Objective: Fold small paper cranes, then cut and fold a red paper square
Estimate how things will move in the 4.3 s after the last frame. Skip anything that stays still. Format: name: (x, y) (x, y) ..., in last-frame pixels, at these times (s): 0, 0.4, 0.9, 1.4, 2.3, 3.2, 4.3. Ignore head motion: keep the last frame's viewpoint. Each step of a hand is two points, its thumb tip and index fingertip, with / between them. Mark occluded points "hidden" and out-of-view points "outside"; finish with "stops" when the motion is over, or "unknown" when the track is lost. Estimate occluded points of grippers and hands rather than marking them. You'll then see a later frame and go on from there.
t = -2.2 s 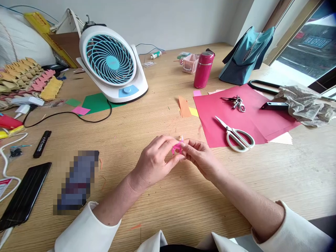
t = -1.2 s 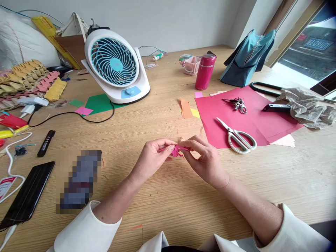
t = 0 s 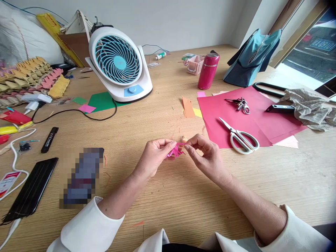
pink folded paper figure: (175, 150) (171, 148) (176, 154) (181, 153) (182, 149) (183, 153) (182, 156)
left hand: (180, 142)/(180, 147) (177, 140)/(175, 145) (183, 145)/(182, 151) (184, 148)/(184, 153) (178, 150)/(183, 149) (182, 154)/(186, 154) (183, 154)/(184, 156)
right hand: (185, 146)/(187, 150) (184, 150)/(191, 157) (185, 148)/(183, 149) (185, 147)/(187, 150) (185, 148)/(187, 154) (184, 151)/(186, 157) (182, 152)/(187, 160)

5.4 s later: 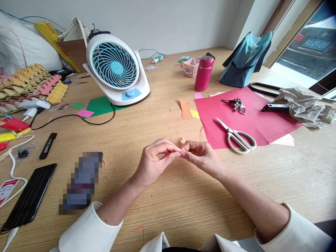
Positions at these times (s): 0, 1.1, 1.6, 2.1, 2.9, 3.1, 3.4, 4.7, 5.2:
pink folded paper figure: (176, 154) (170, 153) (169, 157) (173, 154) (173, 157) (178, 155) (182, 159) (180, 155) (178, 151)
left hand: (180, 153)/(181, 155) (175, 149)/(175, 153) (178, 152)/(177, 157) (176, 148)/(174, 153) (176, 145)/(178, 144) (171, 145)/(179, 140) (179, 157)/(183, 157) (182, 152)/(181, 153) (177, 152)/(181, 151)
right hand: (178, 154)/(182, 158) (183, 151)/(181, 152) (185, 153)/(182, 156) (179, 154)/(179, 150) (175, 156)/(179, 158) (179, 152)/(181, 156) (179, 157)/(178, 161) (182, 152)/(186, 153) (183, 149)/(181, 154)

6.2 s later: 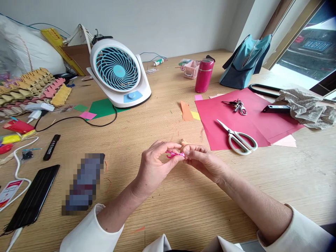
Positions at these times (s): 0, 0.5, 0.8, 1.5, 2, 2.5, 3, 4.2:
left hand: (181, 155)/(182, 149) (182, 156)/(181, 150) (181, 156)/(179, 149) (180, 155)/(183, 158) stops
right hand: (184, 151)/(186, 157) (183, 150)/(187, 158) (183, 151)/(186, 159) (183, 152)/(185, 159) (183, 156)/(184, 162) (183, 156)/(187, 161) (184, 158)/(185, 161) (181, 156)/(187, 160)

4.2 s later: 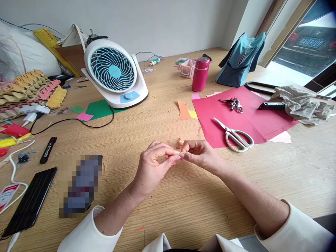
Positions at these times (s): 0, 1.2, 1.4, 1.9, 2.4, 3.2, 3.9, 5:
pink folded paper figure: (176, 158) (176, 157) (176, 157) (178, 154) (176, 151) (176, 152) (177, 147) (175, 146)
left hand: (179, 155)/(181, 158) (178, 153)/(179, 156) (178, 153)/(179, 156) (177, 154)/(178, 157) (174, 151)/(174, 156) (175, 152)/(173, 157) (174, 146)/(175, 145) (178, 148)/(176, 147)
right hand: (178, 155)/(184, 159) (177, 156)/(181, 159) (178, 155)/(182, 159) (181, 152)/(183, 159) (180, 150)/(181, 152) (182, 151)/(182, 152) (176, 149)/(180, 149) (176, 149)/(178, 151)

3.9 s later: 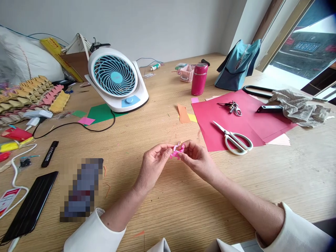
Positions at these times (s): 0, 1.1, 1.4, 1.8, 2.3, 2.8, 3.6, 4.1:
pink folded paper figure: (177, 150) (175, 149) (174, 151) (170, 148) (174, 152) (172, 154) (158, 141) (159, 143)
left hand: (174, 149)/(175, 148) (177, 152)/(176, 150) (178, 154)/(175, 155) (175, 151)/(169, 154) (178, 155)/(174, 153) (176, 157)/(176, 156) (161, 141)/(157, 143) (163, 142)/(160, 146)
right hand: (176, 152)/(180, 152) (176, 152)/(178, 154) (180, 154)/(181, 157) (180, 152)/(181, 148) (178, 156)/(177, 157) (178, 157)/(176, 158) (190, 141)/(188, 138) (182, 150)/(180, 149)

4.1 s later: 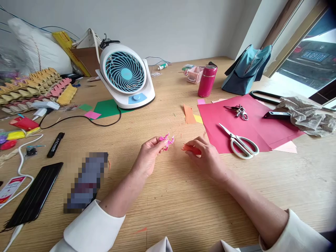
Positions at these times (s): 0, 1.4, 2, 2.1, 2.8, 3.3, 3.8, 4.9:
pink folded paper figure: (166, 141) (176, 148) (176, 148) (175, 147) (177, 148) (177, 148) (178, 148) (181, 150)
left hand: (171, 141)/(167, 144) (174, 143)/(173, 153) (174, 143)/(172, 153) (174, 143)/(173, 151) (178, 146)/(178, 144) (177, 146)/(178, 144) (179, 148)/(180, 144) (178, 152)/(184, 147)

